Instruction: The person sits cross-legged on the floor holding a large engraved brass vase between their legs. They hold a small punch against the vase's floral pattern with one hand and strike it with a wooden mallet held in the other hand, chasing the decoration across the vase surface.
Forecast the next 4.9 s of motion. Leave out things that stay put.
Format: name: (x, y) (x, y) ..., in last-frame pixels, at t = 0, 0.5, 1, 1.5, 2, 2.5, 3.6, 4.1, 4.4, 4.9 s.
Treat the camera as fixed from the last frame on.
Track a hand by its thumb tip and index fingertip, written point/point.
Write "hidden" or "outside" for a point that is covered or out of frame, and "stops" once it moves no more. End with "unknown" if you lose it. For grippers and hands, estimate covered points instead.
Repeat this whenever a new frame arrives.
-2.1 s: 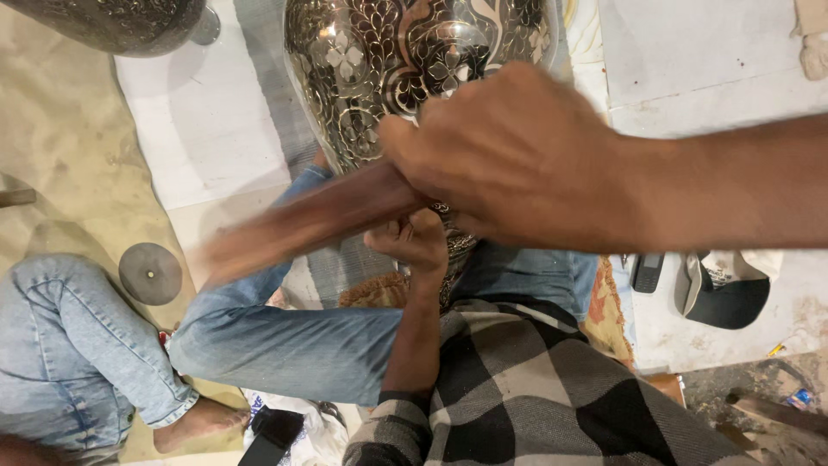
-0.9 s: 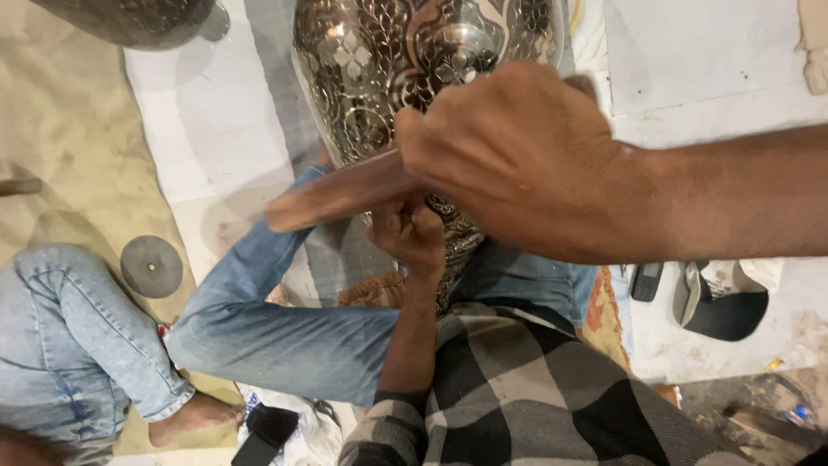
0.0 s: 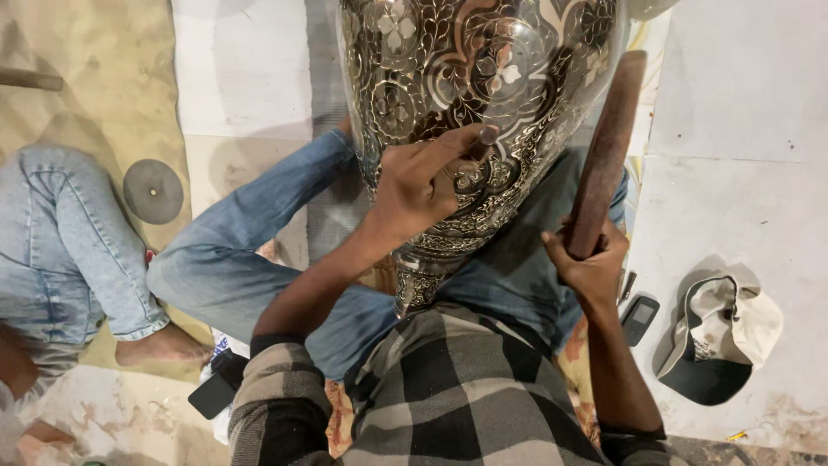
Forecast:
long wooden mallet stick: (604, 162) (658, 93) (666, 63) (660, 53) (583, 81) (585, 57) (501, 105) (514, 89) (640, 57) (661, 48)
small metal punch: (481, 140) (494, 138) (496, 134) (491, 132) (478, 120) (483, 129) hidden hidden (496, 128) (494, 132)
left hand: (446, 163)/(483, 124) (451, 163)/(490, 119) (452, 165)/(493, 122) (443, 172)/(484, 123) (445, 138)/(478, 106) (436, 154)/(476, 112) (440, 154)/(477, 123) (442, 162)/(477, 119) (438, 164)/(483, 116) (438, 159)/(473, 132)
right hand: (546, 230)/(564, 223) (603, 188)/(624, 176) (614, 142)/(637, 119) (631, 141)/(651, 115) (554, 186)/(567, 164) (585, 152)/(623, 119) (615, 171)/(630, 136) (610, 166)/(615, 132) (594, 152)/(613, 131) (603, 129)/(621, 117)

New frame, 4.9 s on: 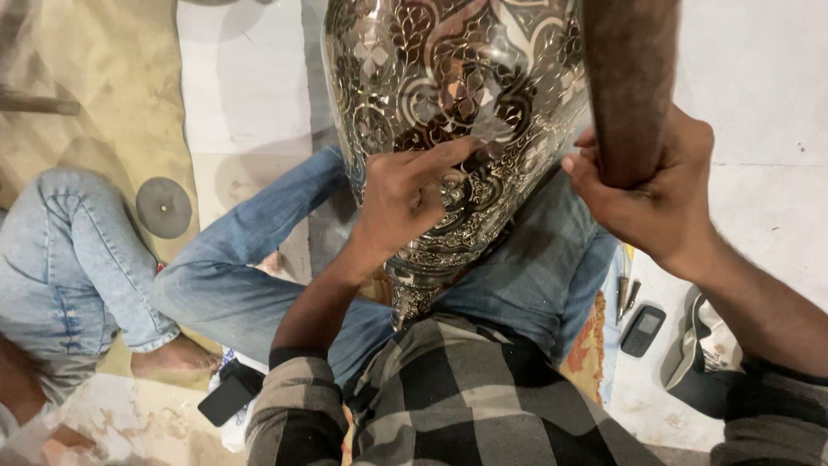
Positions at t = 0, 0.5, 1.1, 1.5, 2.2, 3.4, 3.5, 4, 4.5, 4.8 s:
long wooden mallet stick: (630, 78) (654, 71) (592, 197) (607, 172) (492, 101) (342, 12) (439, 106) (392, 91) (353, 59) (399, 79)
small metal punch: (480, 154) (481, 153) (228, 255) (234, 213) (437, 134) (427, 130) stops
left hand: (426, 181)/(459, 155) (424, 180)/(468, 145) (247, 257)/(218, 240) (278, 218)/(255, 203) (431, 134)/(430, 116) (424, 137)/(418, 112) (419, 140)/(416, 115) (418, 139)/(413, 113) (419, 144)/(411, 103) (419, 134)/(426, 111)
right hand: (578, 156)/(595, 145) (586, 150)/(605, 130) (531, 233)/(543, 223) (540, 225)/(556, 213) (551, 174)/(561, 135) (550, 137)/(536, 53) (564, 125)/(559, 73) (530, 116)/(536, 79) (550, 121)/(549, 77) (546, 106)/(549, 62)

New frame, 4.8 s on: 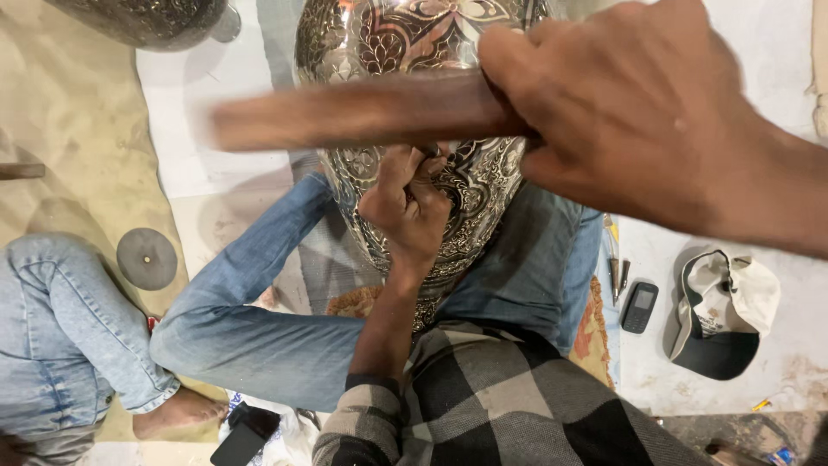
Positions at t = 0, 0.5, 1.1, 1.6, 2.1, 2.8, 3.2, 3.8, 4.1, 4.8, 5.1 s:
long wooden mallet stick: (401, 110) (406, 116) (369, 95) (355, 114) (336, 106) (359, 146) (274, 126) (344, 136) (258, 105) (638, 63) (631, 114)
small metal punch: (428, 150) (418, 152) (407, 154) (406, 154) (403, 162) hidden hidden hidden (401, 155) (360, 164) (411, 152)
left hand: (417, 155)/(424, 133) (417, 161)/(422, 139) (410, 167)/(402, 143) (408, 171)/(390, 137) (405, 168)/(395, 157) (402, 177)/(368, 142) (401, 172)/(386, 143) (406, 173)/(383, 138) (410, 180)/(383, 136) (387, 171)/(350, 143) (434, 151)/(409, 131)
right hand: (538, 117)/(536, 80) (548, 117)/(548, 91) (555, 140)/(524, 88) (506, 127)/(499, 89) (491, 137)/(442, 75) (465, 122)/(464, 85) (484, 139)/(474, 96) (483, 134)/(478, 95) (469, 129)/(459, 79) (570, 107)/(595, 88) (574, 185)/(588, 168)

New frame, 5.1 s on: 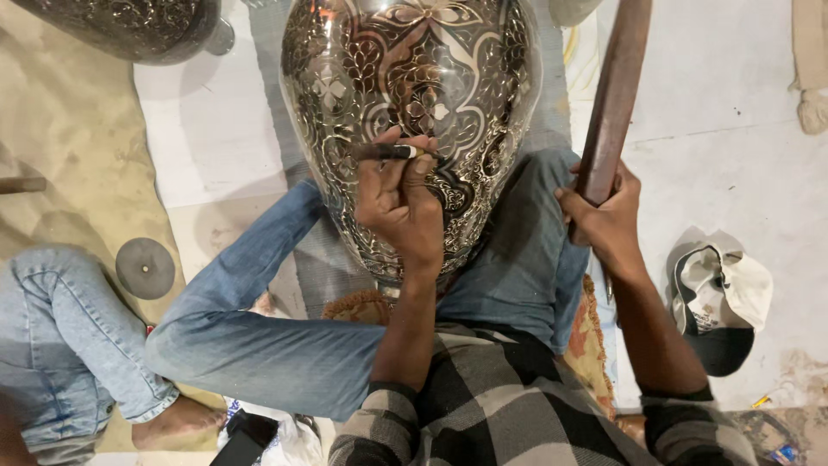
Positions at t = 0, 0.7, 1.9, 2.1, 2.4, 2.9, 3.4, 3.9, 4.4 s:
long wooden mallet stick: (612, 110) (393, 183) (398, 189) (399, 181) (338, 220) (388, 187) (381, 173) (332, 163) (349, 181)
left hand: (419, 150)/(393, 131) (429, 171)/(408, 164) (399, 191)/(393, 160) (441, 162)/(404, 149) (443, 172)/(406, 161) (434, 176)/(400, 156) (407, 187)/(405, 165) (401, 175)/(387, 163) (412, 181)/(401, 169)
right hand: (560, 181)/(573, 164) (543, 175)/(498, 123) (479, 169)/(520, 146) (474, 172)/(526, 139) (491, 163)/(512, 149) (481, 143)/(524, 130) (466, 153)/(497, 128) (505, 166)/(482, 125) (441, 145)/(475, 119)

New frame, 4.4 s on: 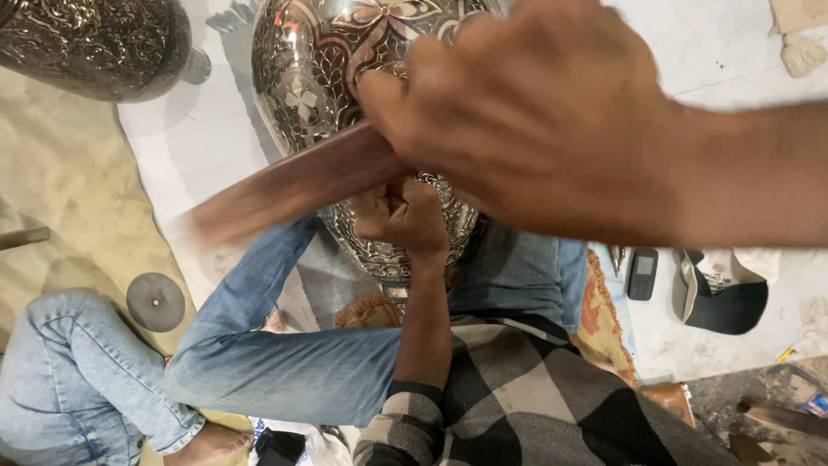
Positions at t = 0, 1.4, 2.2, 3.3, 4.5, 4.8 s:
long wooden mallet stick: (330, 175) (431, 107) (378, 108) (399, 100) (408, 93) (389, 79)
left hand: (401, 174)/(388, 163) (387, 152)/(381, 112) (390, 150)/(385, 113) (388, 148)/(394, 127) (394, 133)/(399, 119) (387, 142)/(390, 138)
right hand: (415, 127)/(445, 95) (559, 137)/(545, 78) (556, 145)/(529, 82) (548, 133)/(531, 85) (545, 112)/(518, 58) (540, 122)/(503, 63)

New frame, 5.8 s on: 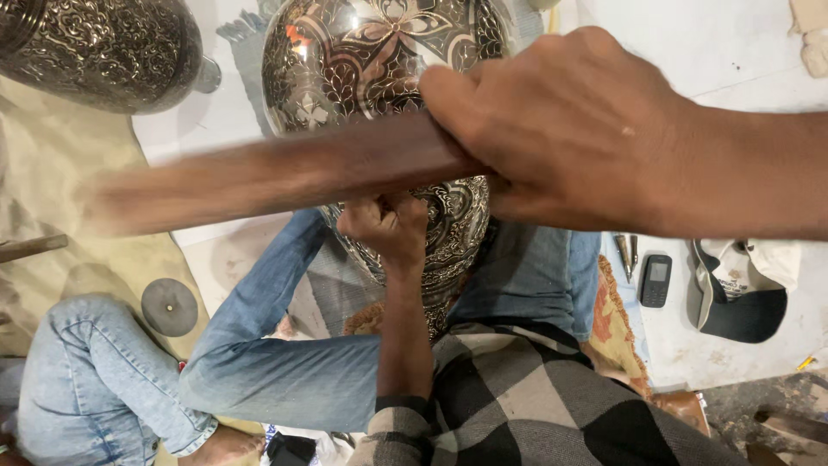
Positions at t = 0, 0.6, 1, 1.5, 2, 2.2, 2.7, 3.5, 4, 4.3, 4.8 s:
long wooden mallet stick: (317, 168) (308, 179) (344, 156) (281, 141) (386, 146) (382, 137) (360, 151) (347, 111) (539, 25) (458, 59) (471, 29)
small metal punch: hidden hidden hidden hidden hidden hidden hidden (338, 174) (379, 130) (402, 139) (387, 146)
left hand: (396, 179)/(384, 171) (393, 179)/(388, 178) (403, 187)/(386, 166) (384, 175)/(380, 157) (385, 180)/(390, 183) (383, 168)/(387, 159) (381, 173)/(361, 154) (367, 162)/(355, 158) (393, 145)/(363, 106) (385, 150)/(381, 120) (386, 150)/(374, 135)
right hand: (523, 137)/(501, 93) (461, 123)/(442, 86) (520, 133)/(494, 100) (511, 144)/(484, 91) (533, 139)/(523, 95) (533, 137)/(516, 90) (510, 131)/(475, 95) (509, 128)/(494, 78) (538, 136)/(550, 119) (532, 134)/(541, 97) (516, 108)/(492, 51)

